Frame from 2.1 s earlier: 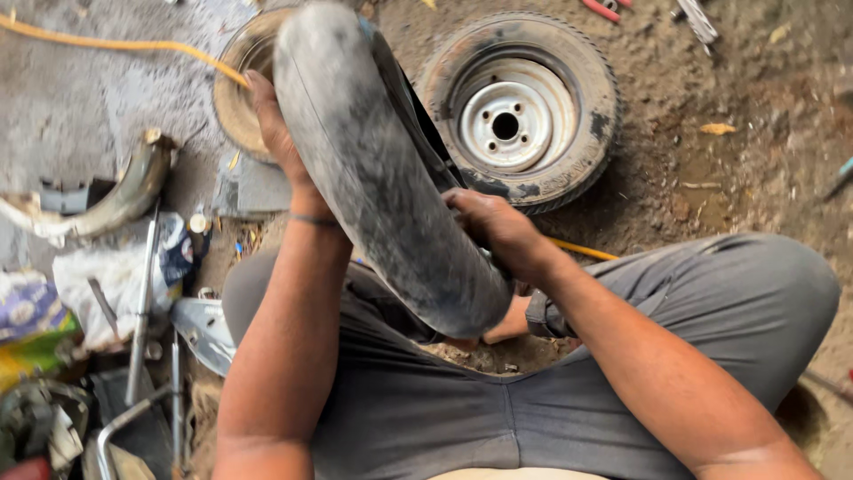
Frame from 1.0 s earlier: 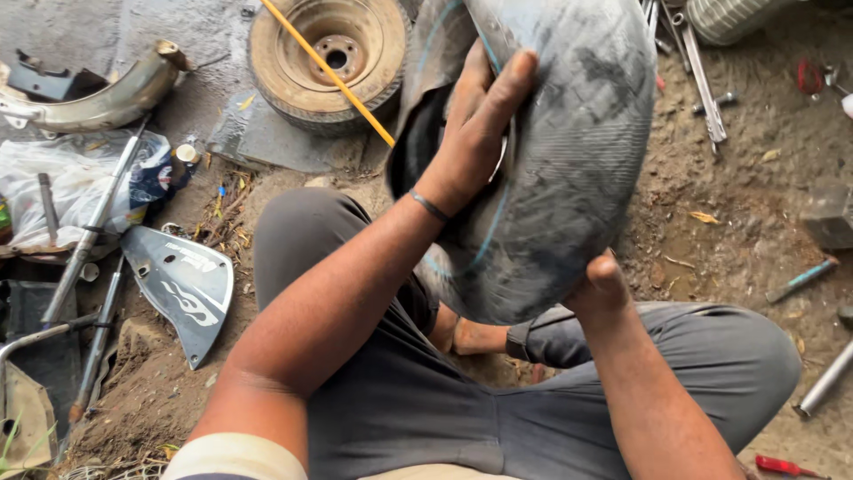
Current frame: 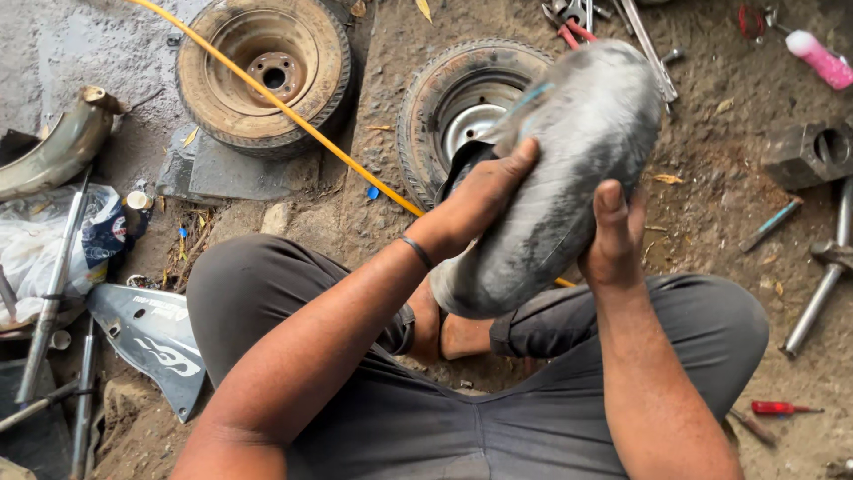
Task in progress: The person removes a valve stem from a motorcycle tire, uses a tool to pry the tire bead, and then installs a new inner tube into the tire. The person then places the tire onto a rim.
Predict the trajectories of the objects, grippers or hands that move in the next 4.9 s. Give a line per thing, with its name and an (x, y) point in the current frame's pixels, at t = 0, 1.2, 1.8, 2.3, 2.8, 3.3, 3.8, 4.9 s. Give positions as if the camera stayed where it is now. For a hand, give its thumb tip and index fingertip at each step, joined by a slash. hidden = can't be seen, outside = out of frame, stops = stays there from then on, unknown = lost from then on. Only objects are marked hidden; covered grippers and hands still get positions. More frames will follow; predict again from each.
grey-black rubber inner tube: (546, 180) (347, 157) (609, 176) (826, 310) (724, 294) (724, 294) (724, 294) hidden
yellow air hose: (273, 100) (273, 100) (273, 100) (273, 100) (273, 100) (290, 137) (264, 122) outside
left hand: (532, 143)/(554, 168) (390, 145)/(426, 159) (427, 132)/(442, 145) (403, 122)/(409, 123) unknown
right hand: (612, 190)/(590, 143) (369, 259)/(350, 251) (609, 170)/(621, 139) (796, 320)/(817, 309) (706, 203)/(727, 192) (522, 266)/(526, 259) (505, 271)/(510, 253) (403, 175)/(435, 147)

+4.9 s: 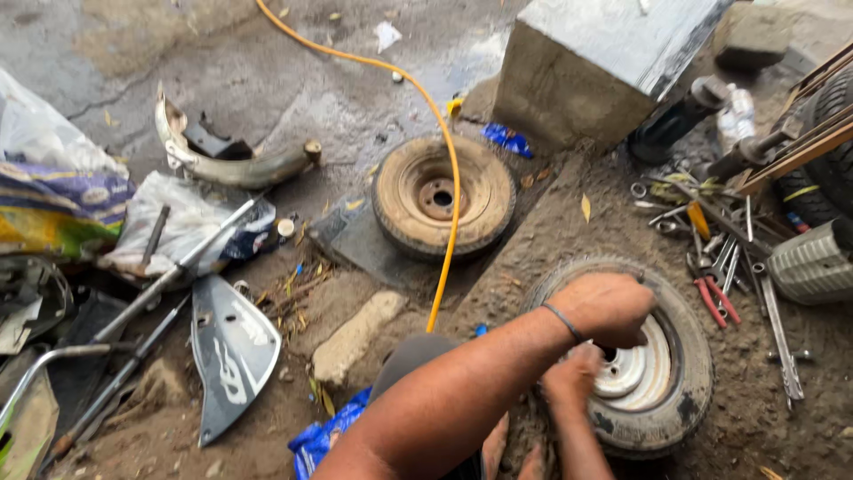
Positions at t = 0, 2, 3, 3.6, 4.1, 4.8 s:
black tire on silver rim: (616, 357) (579, 321) (579, 321) (581, 324) (576, 322) (570, 322)
left hand: (634, 338)/(627, 327) (623, 257)/(581, 252) (614, 254)/(573, 251) (616, 258)/(578, 249) (612, 259)/(573, 251) (608, 257)/(577, 241)
right hand: (525, 347)/(561, 338) (496, 312)/(490, 299) (513, 310)/(507, 290) (498, 325)/(498, 297) (488, 329)/(494, 301) (555, 297)/(528, 282)

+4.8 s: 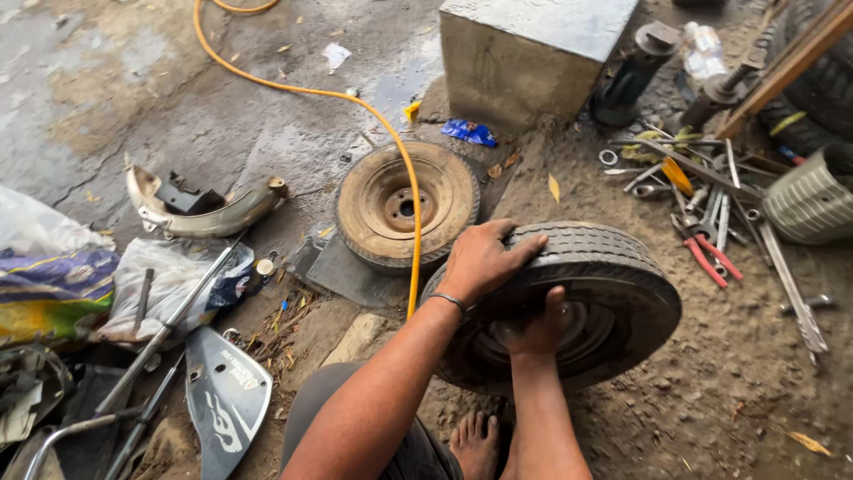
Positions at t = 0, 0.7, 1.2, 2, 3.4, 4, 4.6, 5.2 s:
black tire on silver rim: (549, 309) (554, 312) (561, 329) (560, 325) (557, 324) (583, 327) (560, 316) (561, 316)
left hand: (544, 240)/(518, 227) (554, 243)/(521, 242) (566, 247)/(536, 244) (562, 247)/(529, 250) (557, 248)/(534, 242) (606, 299)/(601, 251) (563, 245)/(539, 238) (565, 248)/(542, 239)
right hand: (516, 288)/(491, 277) (456, 338)/(475, 303) (578, 306)/(546, 277) (497, 318)/(487, 304) (476, 342)/(482, 311) (516, 338)/(519, 310) (517, 303)/(504, 282) (501, 308)/(508, 285)

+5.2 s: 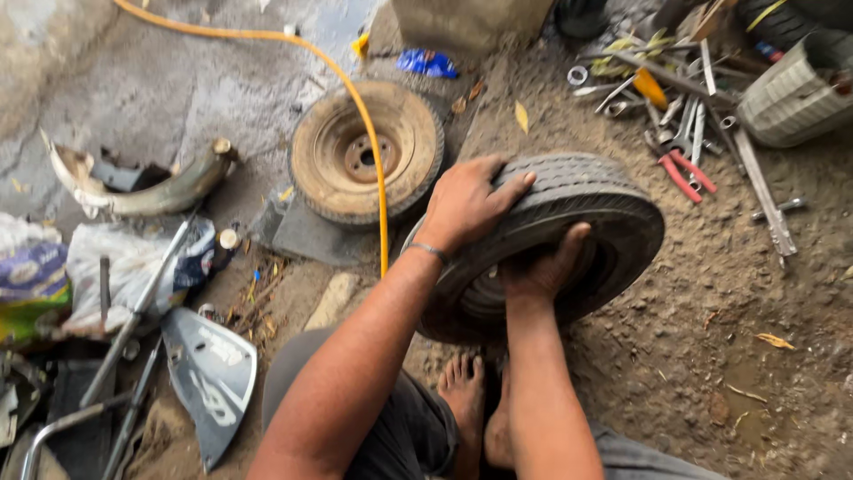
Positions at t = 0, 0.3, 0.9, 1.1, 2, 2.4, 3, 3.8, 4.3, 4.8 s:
black tire on silver rim: (533, 251) (530, 250) (533, 248) (535, 249) (535, 250) (534, 248) (535, 251) (514, 273) (525, 273) (521, 274)
left hand: (531, 177)/(506, 171) (521, 174)/(505, 175) (514, 168)/(509, 165) (517, 170)/(511, 168) (523, 172)/(515, 171) (522, 172)/(512, 172) (531, 173)/(520, 172) (516, 180)/(504, 172) (528, 181)/(516, 176) (521, 180)/(508, 176)
right hand: (473, 249)/(479, 224) (441, 286)/(447, 247) (554, 235)/(519, 206) (440, 302)/(446, 261) (493, 244)/(480, 225) (503, 241)/(494, 215) (467, 288)/(473, 247) (429, 340)/(422, 316) (437, 318)/(433, 283) (431, 310)/(437, 263)

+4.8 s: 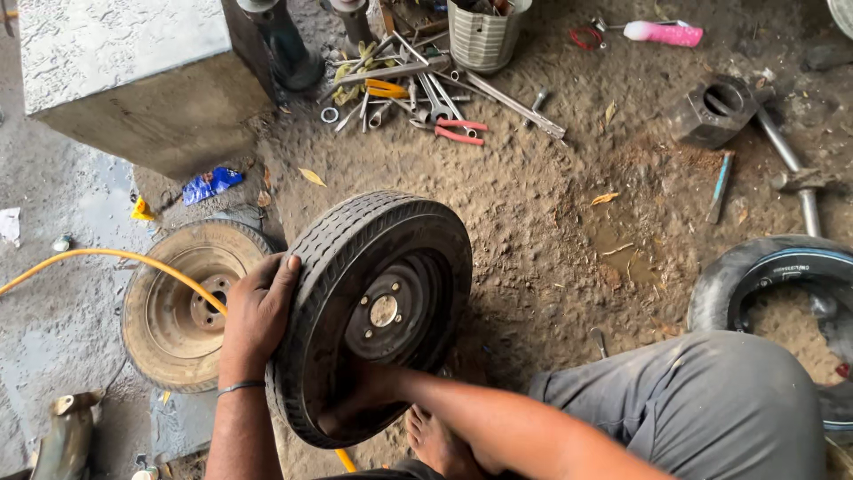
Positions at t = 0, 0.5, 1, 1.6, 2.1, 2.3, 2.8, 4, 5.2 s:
black tire on silver rim: (372, 316) (372, 317) (373, 319) (370, 315) (387, 307) (392, 302) (390, 289) (384, 284) (395, 282)
left hand: (294, 259)/(291, 257) (294, 262)/(292, 257) (296, 263)/(294, 257) (293, 263)/(288, 260) (330, 260)/(317, 240) (331, 277)/(329, 243) (322, 248)/(311, 246) (320, 246)/(317, 251) (330, 243)/(339, 239)
right hand: (325, 407)/(310, 359) (329, 414)/(311, 374) (334, 421)/(317, 390) (335, 416)/(315, 383) (362, 425)/(351, 372) (399, 316)/(369, 292) (356, 377)/(343, 345) (369, 290)/(361, 272) (368, 372)/(360, 352)

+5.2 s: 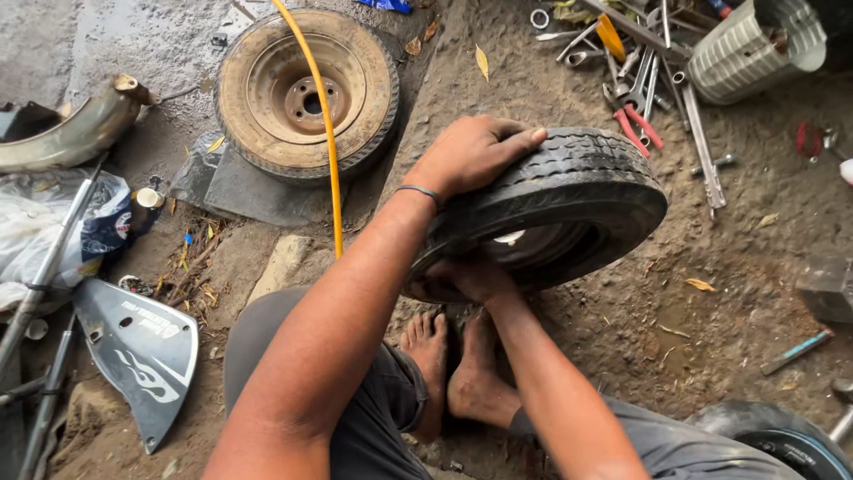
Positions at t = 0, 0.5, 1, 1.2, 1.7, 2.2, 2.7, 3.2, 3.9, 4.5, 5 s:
black tire on silver rim: (533, 216) (535, 212) (530, 211) (530, 210) (529, 209) (530, 207) (511, 214) (502, 205) stops
left hand: (540, 138)/(528, 141) (535, 132)/(521, 137) (530, 129)/(517, 136) (530, 129)/(517, 138) (529, 131)/(516, 136) (533, 130)/(521, 133) (545, 144)/(508, 144) (521, 126)/(492, 136) (506, 118)/(491, 118) (511, 119)/(482, 132) (512, 118)/(487, 127)
right hand: (435, 268)/(432, 245) (582, 221)/(543, 176) (455, 230)/(465, 200) (408, 280)/(416, 239) (426, 257)/(433, 228) (448, 244)/(458, 204) (554, 226)/(509, 183) (427, 254)/(423, 224) (501, 221)/(467, 180) (492, 212)/(454, 189) (483, 229)/(461, 196)

